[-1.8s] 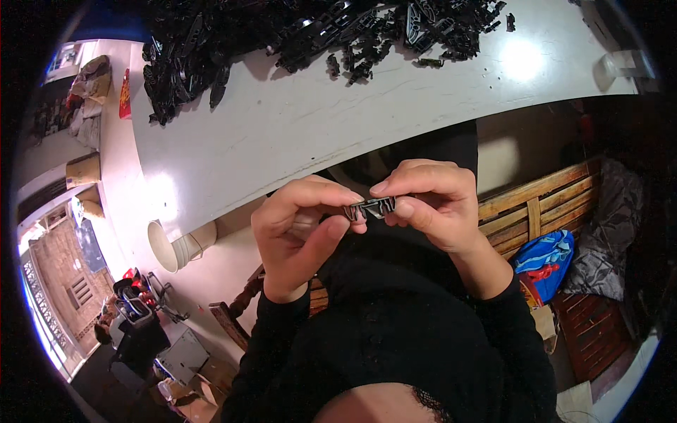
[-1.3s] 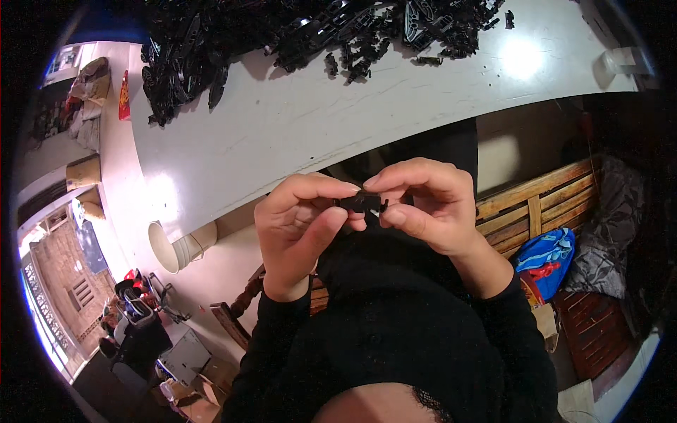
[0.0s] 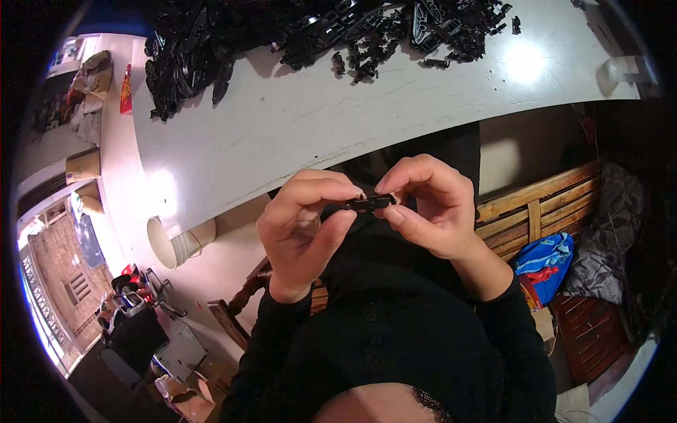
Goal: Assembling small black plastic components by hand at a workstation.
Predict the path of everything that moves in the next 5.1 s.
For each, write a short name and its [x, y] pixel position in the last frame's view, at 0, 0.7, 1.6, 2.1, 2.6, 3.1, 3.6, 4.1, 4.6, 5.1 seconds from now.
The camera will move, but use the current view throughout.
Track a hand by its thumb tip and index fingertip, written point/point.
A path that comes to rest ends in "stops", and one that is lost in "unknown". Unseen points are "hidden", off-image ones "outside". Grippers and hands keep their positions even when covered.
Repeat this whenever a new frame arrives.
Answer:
small black plastic clip: [370, 202] [365, 203] [359, 103] [362, 105] [359, 127] [323, 169] [326, 168] hidden hidden hidden
oblong black plastic shell: hidden hidden hidden hidden hidden [290, 136] [319, 147] [341, 160] [410, 76] [379, 73]
bunch of black plastic shells: hidden hidden [214, 67] [236, 97] [235, 107] [225, 114] stops
left hand: [350, 216]/[346, 188] [343, 212]/[344, 193] [236, 71]/[195, 57] [263, 101]/[227, 84] [269, 126]/[250, 113] [291, 146]/[281, 131] [313, 170]/[311, 130] [342, 182]/[323, 128] [258, 127]/[230, 103] [261, 130]/[253, 120]
right hand: [386, 215]/[382, 188] [382, 216]/[380, 187] [365, 109]/[369, 105] [368, 110]/[374, 107] [367, 129]/[370, 130] [327, 177]/[328, 171] [331, 168]/[334, 163] [342, 164]/[344, 147] [388, 80]/[392, 64] [372, 72]/[377, 59]

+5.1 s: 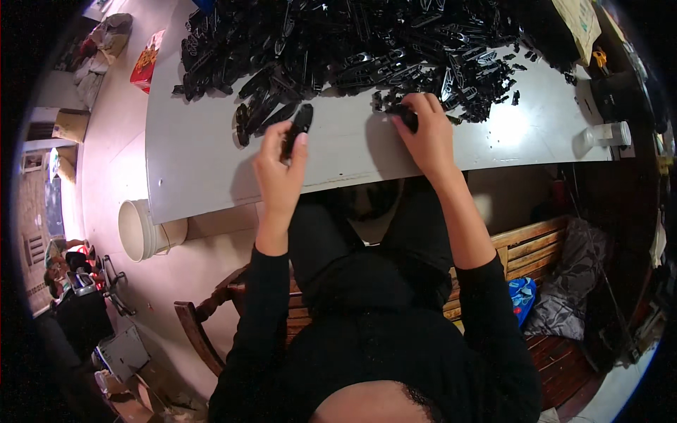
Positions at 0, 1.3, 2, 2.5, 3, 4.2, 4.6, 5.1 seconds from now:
oblong black plastic shell: [297, 129] [356, 211] hidden hidden hidden hidden hidden hidden
oblong black plastic shell: hidden hidden hidden hidden [336, 135] [378, 210] hidden hidden
small black plastic clip: hidden hidden hidden [416, 104] [393, 127] hidden hidden hidden
oblong black plastic shell: hidden hidden hidden hidden [271, 112] [271, 112] [277, 121] [357, 136]
small black plastic clip: hidden hidden hidden hidden hidden [398, 107] [393, 113] [376, 152]
left hand: [300, 136]/[292, 125] [355, 225]/[350, 182] [293, 158]/[284, 134] [294, 130]/[281, 111] [337, 140]/[334, 127] [336, 167]/[330, 140] [277, 126]/[268, 114] [343, 133]/[351, 117]
right hand: [401, 115]/[408, 105] [361, 219]/[366, 205] [410, 111]/[408, 102] [407, 111]/[419, 100] [399, 127]/[403, 128] [377, 196]/[377, 176] [398, 120]/[403, 113] [380, 156]/[381, 157]

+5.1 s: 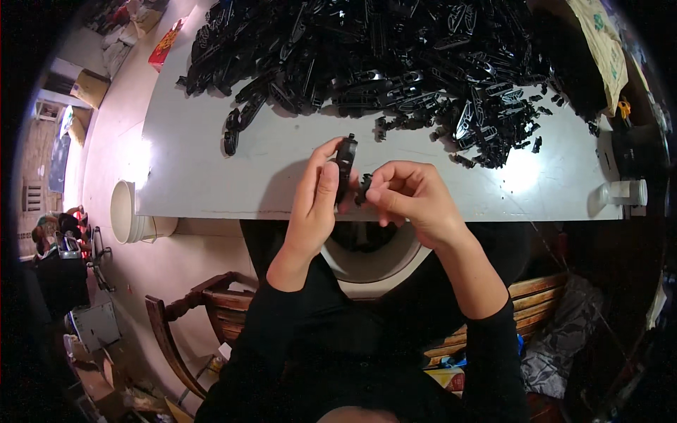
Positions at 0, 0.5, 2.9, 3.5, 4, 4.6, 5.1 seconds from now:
oblong black plastic shell: [344, 166] [374, 189] hidden hidden hidden hidden hidden
oblong black plastic shell: hidden hidden [324, 196] [348, 193] [358, 200] [348, 199] [346, 199]
left hand: [330, 160]/[345, 141] [368, 211]/[364, 157] [328, 207]/[326, 187] [346, 210]/[335, 165] [355, 222]/[348, 173] [352, 223]/[336, 174] [351, 223]/[334, 175]
right hand: [369, 193]/[371, 194] [367, 192]/[371, 182] [378, 208]/[381, 206] [363, 222]/[359, 215] [361, 213]/[370, 192] [356, 215]/[363, 213] [355, 217]/[360, 218]

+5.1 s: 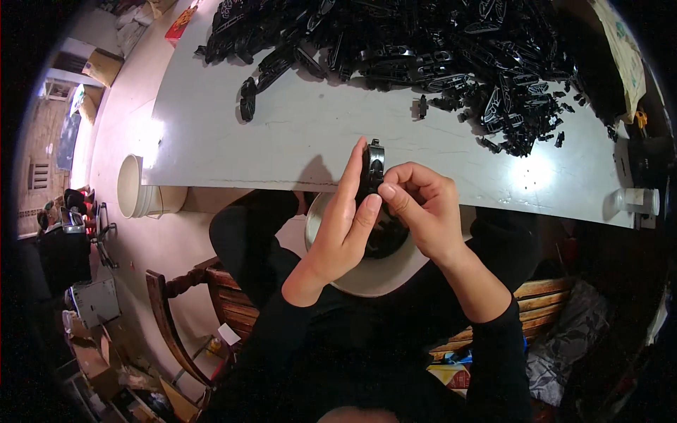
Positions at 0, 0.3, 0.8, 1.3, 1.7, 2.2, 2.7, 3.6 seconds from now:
oblong black plastic shell: [371, 171] [383, 196] hidden hidden hidden hidden hidden hidden
oblong black plastic shell: [248, 99] [248, 99] [246, 100] [341, 160] [378, 171] [374, 151] [428, 144] [449, 128]
small black plastic clip: [422, 106] [422, 106] [421, 107] [388, 146] [401, 138] [383, 163] hidden hidden
left hand: [375, 197]/[359, 146] [379, 213]/[370, 155] [252, 100]/[235, 84] [304, 136]/[325, 138] [365, 171]/[376, 159] [372, 172]/[360, 123] [363, 142]/[366, 97] [350, 128]/[360, 116]
right hand: [381, 189]/[385, 192] [379, 199]/[387, 190] [421, 105]/[435, 104] [392, 146]/[398, 152] [410, 138]/[407, 144] [385, 169]/[386, 164] [432, 137]/[429, 126] [435, 128]/[443, 115]

